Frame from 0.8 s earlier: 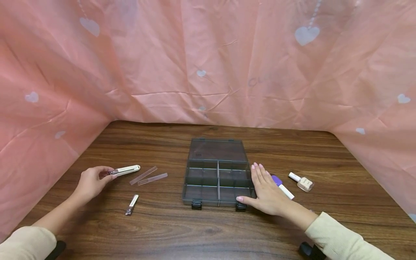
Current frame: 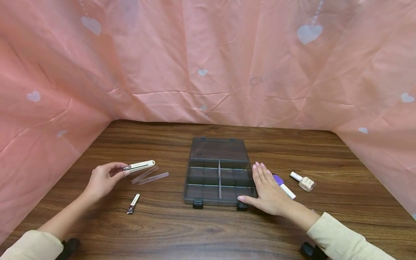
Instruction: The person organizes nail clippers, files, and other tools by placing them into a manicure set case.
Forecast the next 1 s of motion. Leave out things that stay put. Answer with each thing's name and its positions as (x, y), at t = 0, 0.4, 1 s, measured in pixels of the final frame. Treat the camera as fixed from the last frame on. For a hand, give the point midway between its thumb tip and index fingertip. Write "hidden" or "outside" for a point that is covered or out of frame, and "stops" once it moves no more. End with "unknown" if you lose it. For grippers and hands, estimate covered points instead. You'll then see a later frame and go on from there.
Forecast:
large cream nail clipper: (138, 166) (151, 167) (170, 168)
left hand: (133, 170) (144, 170) (160, 170)

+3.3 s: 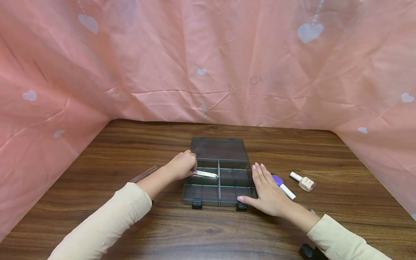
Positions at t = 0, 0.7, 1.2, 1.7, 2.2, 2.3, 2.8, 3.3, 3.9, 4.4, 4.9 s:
small cream nail clipper: (130, 210) (130, 210) (130, 210) (130, 210) (130, 210) (130, 210) (130, 210) (130, 207) (135, 210) (138, 210) (142, 207)
left hand: (197, 174) (194, 164) (180, 167) (167, 181) (156, 191) (153, 192) (143, 196) (137, 200) (135, 205) (139, 210) (140, 208)

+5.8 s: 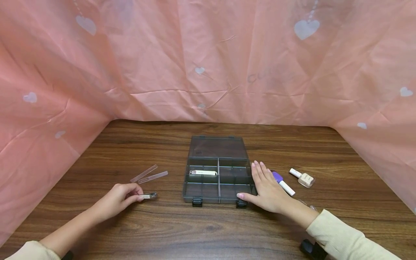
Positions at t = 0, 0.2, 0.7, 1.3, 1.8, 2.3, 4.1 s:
small cream nail clipper: (148, 196) (153, 195) (167, 186) (184, 174) (194, 167) (201, 165) (206, 168)
left hand: (146, 199) (152, 198) (166, 189) (181, 176) (192, 167) (201, 164) unknown

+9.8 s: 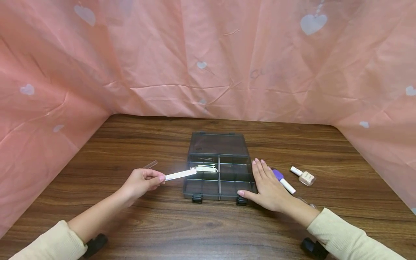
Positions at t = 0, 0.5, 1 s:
clear glass nail file: (180, 175) (197, 183) hidden
left hand: (169, 179) (186, 182) unknown

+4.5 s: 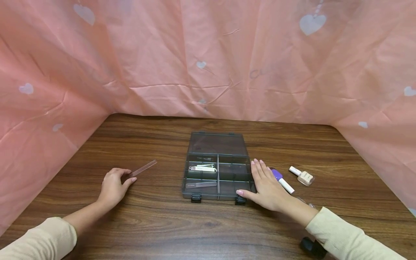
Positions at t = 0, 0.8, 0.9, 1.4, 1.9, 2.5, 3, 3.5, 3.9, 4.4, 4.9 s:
clear glass nail file: (142, 169) (143, 169) (143, 169) (144, 169) (142, 167) (142, 165) (147, 165) (159, 168) (170, 173) (187, 178) (200, 184)
left hand: (136, 176) (135, 176) (135, 176) (137, 176) (135, 172) (134, 167) (138, 167) (148, 171) (159, 176) (176, 180) (191, 183)

